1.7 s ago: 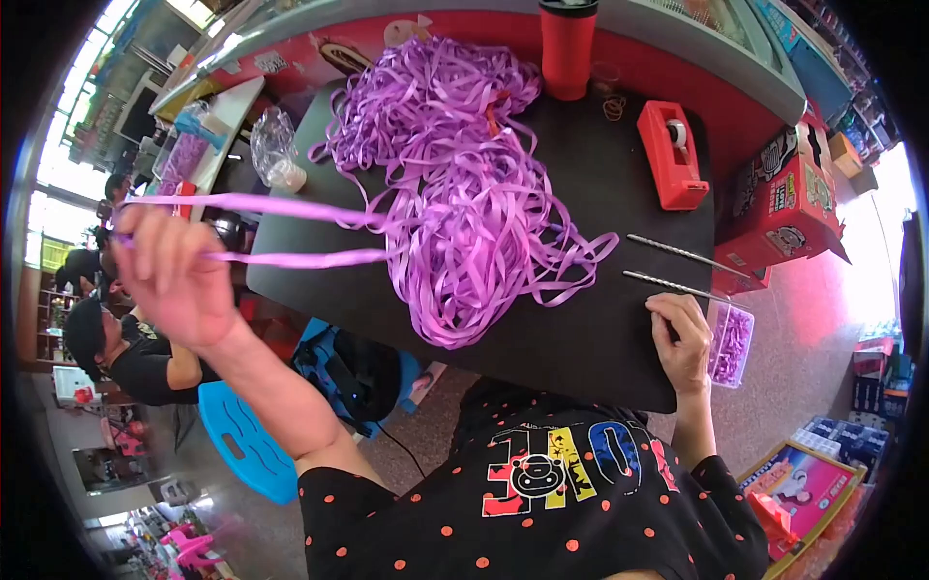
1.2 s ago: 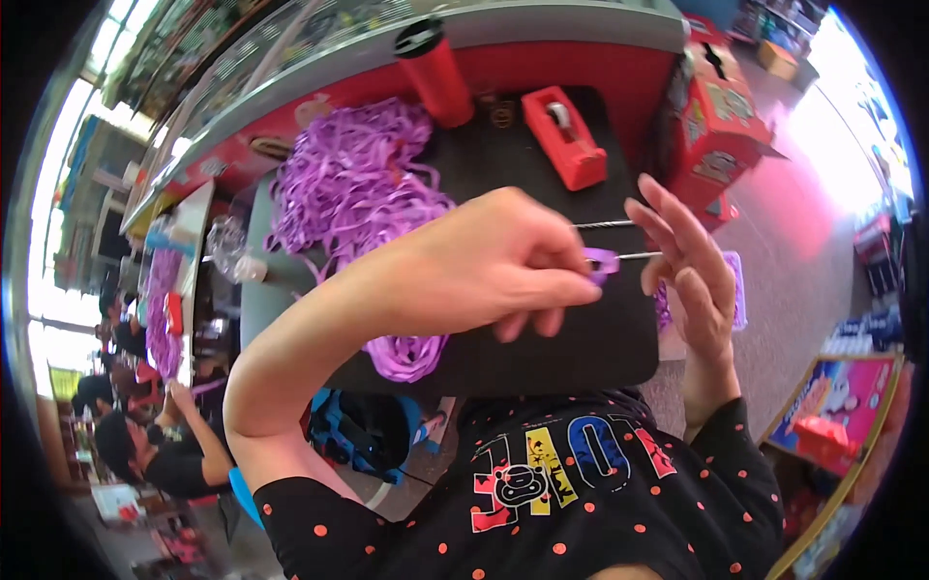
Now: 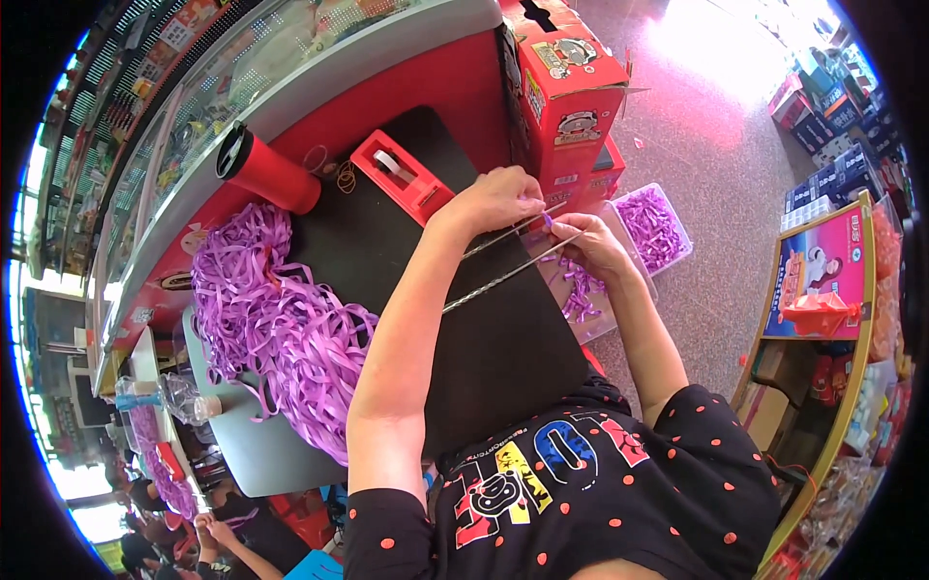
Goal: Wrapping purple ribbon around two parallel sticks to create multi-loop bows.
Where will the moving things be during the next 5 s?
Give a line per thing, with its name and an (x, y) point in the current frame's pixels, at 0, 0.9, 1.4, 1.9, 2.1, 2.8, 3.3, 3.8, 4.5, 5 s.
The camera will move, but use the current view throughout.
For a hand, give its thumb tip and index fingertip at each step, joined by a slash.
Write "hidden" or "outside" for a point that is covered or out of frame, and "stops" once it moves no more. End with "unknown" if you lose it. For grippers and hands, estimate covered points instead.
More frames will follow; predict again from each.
purple ribbon loop: (547, 220) (538, 227) (543, 233) (549, 258) (546, 264) (572, 294) (599, 308) (514, 153) (568, 236) (570, 269)
left hand: (541, 208)/(533, 205) (535, 216)/(530, 214) (535, 217)/(530, 216) (534, 217)/(529, 217) (531, 216)/(526, 217) (529, 214)/(525, 212) (530, 212)/(527, 210) (532, 217)/(528, 213) (539, 229)/(548, 216) (525, 232)/(531, 219)
right hand: (553, 226)/(545, 232) (552, 221)/(544, 213) (552, 240)/(549, 233) (562, 297)/(561, 294) (559, 304)/(561, 299) (612, 386)/(615, 378) (672, 424)/(684, 394) (524, 58)/(485, 32) (541, 199)/(524, 193) (650, 312)/(627, 296)

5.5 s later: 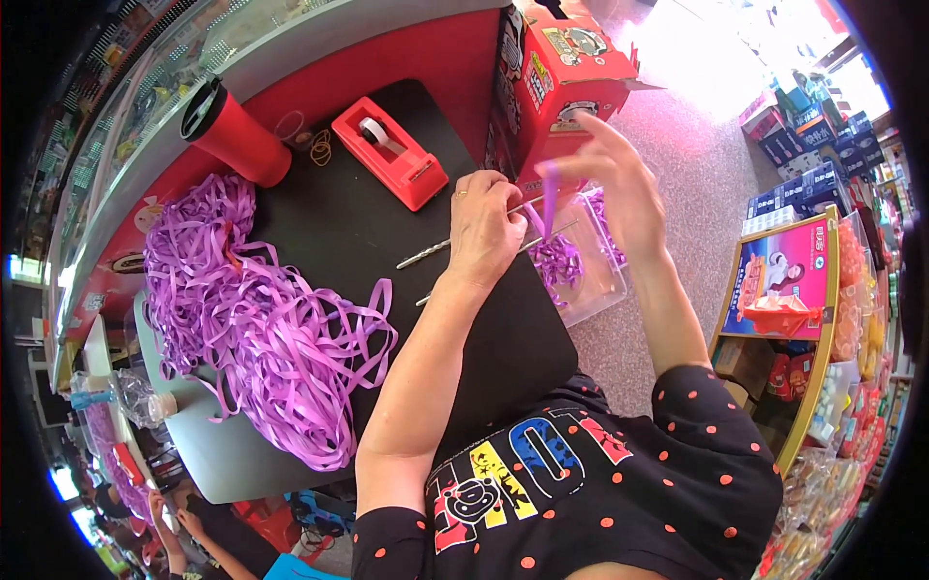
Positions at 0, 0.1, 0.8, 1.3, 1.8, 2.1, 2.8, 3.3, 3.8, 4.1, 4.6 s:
purple ribbon loop: (550, 203) (536, 189) (544, 228) (543, 220) stops
piece of clear tape: hidden hidden hidden hidden hidden hidden (411, 129) (428, 156) (439, 155) (521, 210) (588, 259)
left hand: (515, 215)/(518, 202) (516, 214)/(518, 203) (532, 204)/(527, 184) (583, 274)/(595, 279) (539, 240)/(560, 230) (540, 242)/(563, 230) unknown
right hand: (637, 153)/(582, 121) (587, 115)/(545, 94) (578, 244)/(563, 240) (582, 228)/(572, 227) (572, 201)/(565, 198) (438, 124)/(436, 126) (425, 125)/(432, 132) (449, 162)/(453, 169) (452, 161)/(459, 162) (531, 192)/(524, 194) (598, 266)/(592, 263)

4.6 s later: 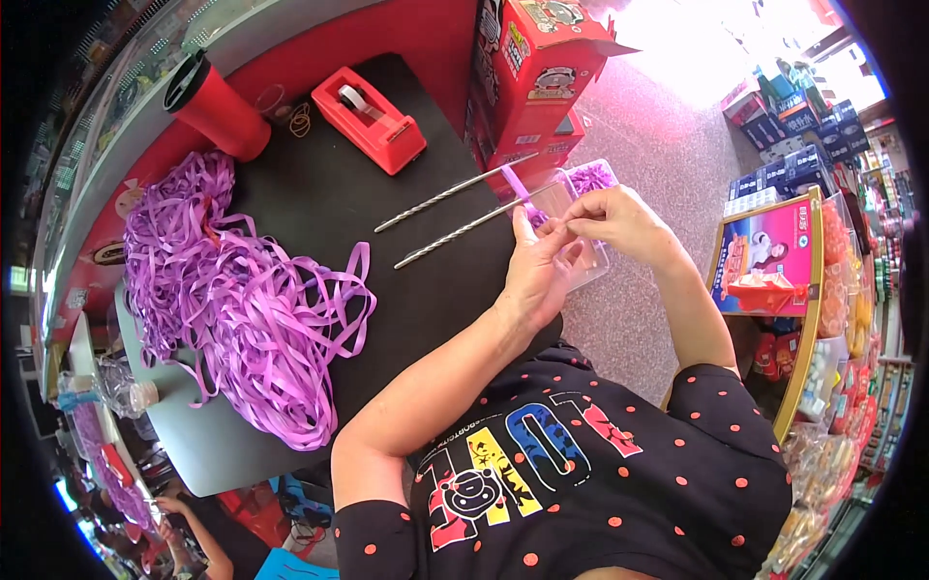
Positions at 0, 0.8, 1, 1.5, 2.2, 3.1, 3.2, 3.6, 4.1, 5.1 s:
piece of clear tape: (563, 223) (567, 222) (574, 225) (519, 184) (519, 183) hidden hidden hidden hidden hidden
left hand: (566, 219)/(524, 204) (564, 227)/(529, 198) (565, 231)/(521, 200) (568, 229)/(528, 198) (570, 231)/(530, 198) (562, 232)/(533, 202) (563, 232)/(535, 202) (564, 236)/(530, 209) (568, 242)/(525, 203) (559, 242)/(535, 201)
right hand: (573, 229)/(568, 227) (589, 221)/(576, 215) (588, 230)/(584, 226) (524, 182)/(525, 180) (523, 182)/(526, 179) (515, 192)/(494, 194) (522, 192)/(496, 196) (516, 187)/(513, 195) (536, 176)/(526, 184) (512, 194)/(500, 202)

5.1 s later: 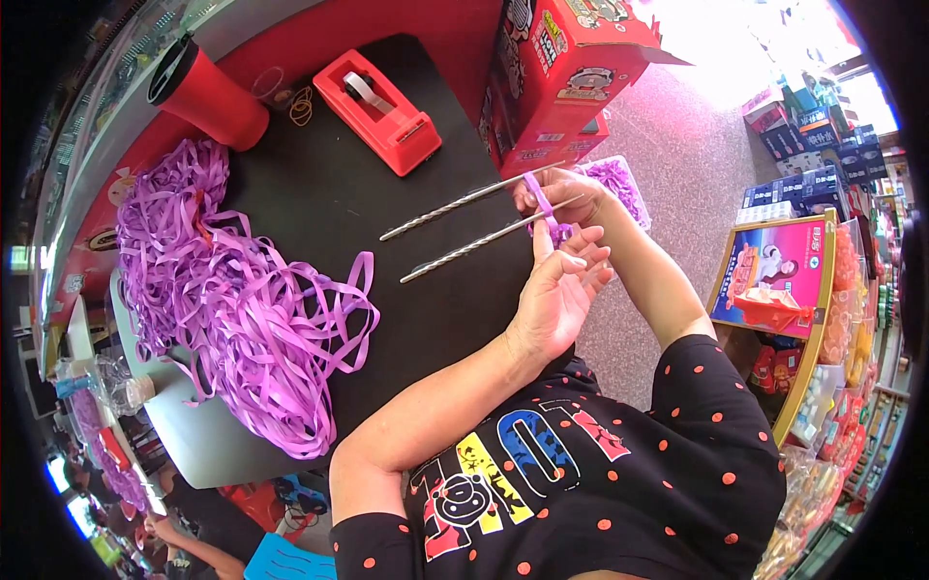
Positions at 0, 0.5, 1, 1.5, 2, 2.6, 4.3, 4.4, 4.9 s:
purple ribbon loop: (539, 196) (539, 192) (543, 204) (531, 189) (553, 179) hidden hidden hidden hidden
purple ribbon loop: hidden hidden hidden hidden hidden hidden (128, 533) (142, 513) (188, 302)
left hand: (580, 263)/(557, 210) (583, 260)/(548, 216) (580, 258)/(552, 214) (578, 254)/(554, 206) (576, 278)/(566, 228) (238, 346)/(234, 348) unknown
right hand: (532, 198)/(517, 204) (565, 181)/(560, 172) (543, 191)/(533, 191) (570, 189)/(544, 191) (540, 164)/(535, 158) (596, 172)/(588, 157) (204, 380)/(241, 383) (210, 401)/(238, 401) (188, 283)/(189, 290)

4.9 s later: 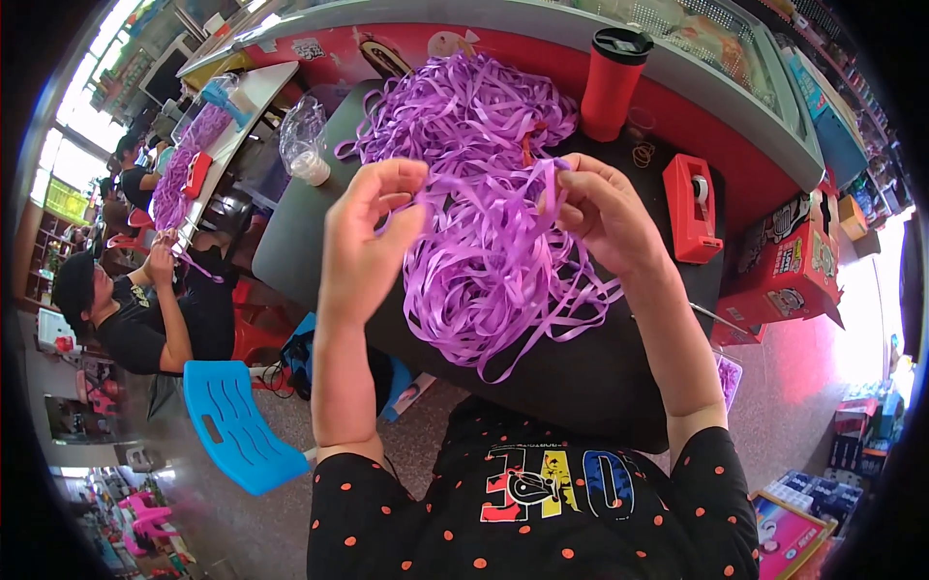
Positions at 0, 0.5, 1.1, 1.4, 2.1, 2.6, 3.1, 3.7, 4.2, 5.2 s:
purple ribbon loop: (543, 181) (617, 185) (663, 179) (655, 184) (617, 180) (607, 160) (571, 199) (618, 192) (738, 233) (763, 347)
left hand: (414, 207)/(412, 174) (580, 208)/(582, 155) (544, 239)/(569, 224) (547, 241)/(566, 230) (363, 163)/(370, 147) (489, 149)/(504, 132) (615, 244)/(629, 194) (240, 186)/(266, 190) (406, 214)/(403, 199) (791, 330)/(783, 335)
right hand: (563, 175)/(554, 178) (644, 163)/(620, 163) (721, 146)/(688, 142) (719, 148)/(685, 145) (697, 135)/(666, 135) (701, 127)/(650, 116) (676, 139)/(616, 122) (686, 133)/(642, 120) (823, 204)/(794, 178) (794, 354)/(785, 350)

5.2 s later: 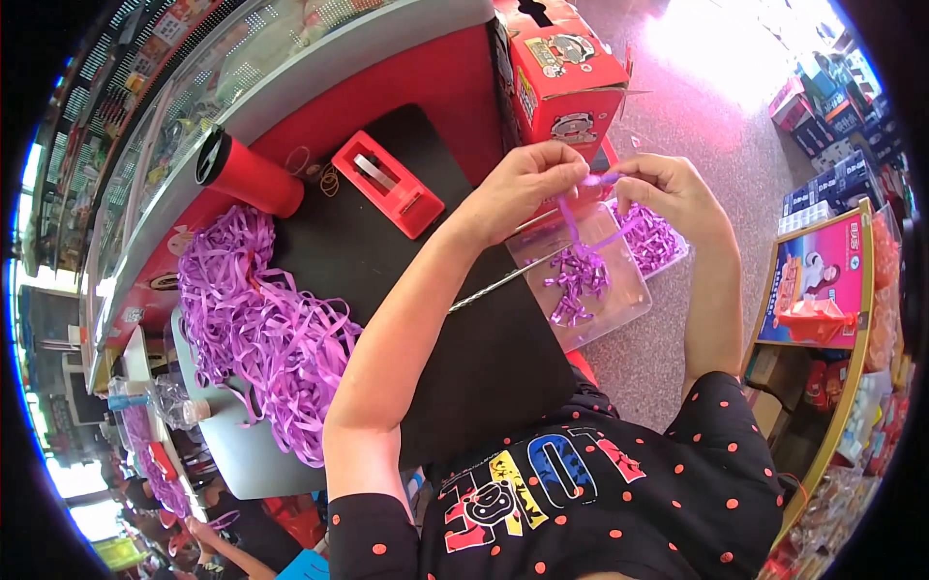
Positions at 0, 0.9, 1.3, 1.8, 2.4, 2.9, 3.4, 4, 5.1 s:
purple ribbon loop: (575, 215) (521, 232) (525, 239) (523, 248) (528, 242) (523, 248) (529, 265) (566, 303) (608, 320)
left hand: (587, 166)/(589, 176) (515, 199)/(512, 191) (523, 226)/(519, 223) (522, 227)/(518, 221) unknown
right hand: (621, 181)/(610, 184) (536, 233)/(524, 235) (538, 235)/(523, 235) (535, 229)/(530, 219) (538, 251)/(539, 236) (546, 266)/(547, 261) (539, 298)/(538, 294) (605, 394)/(609, 386) (701, 447)/(706, 402)

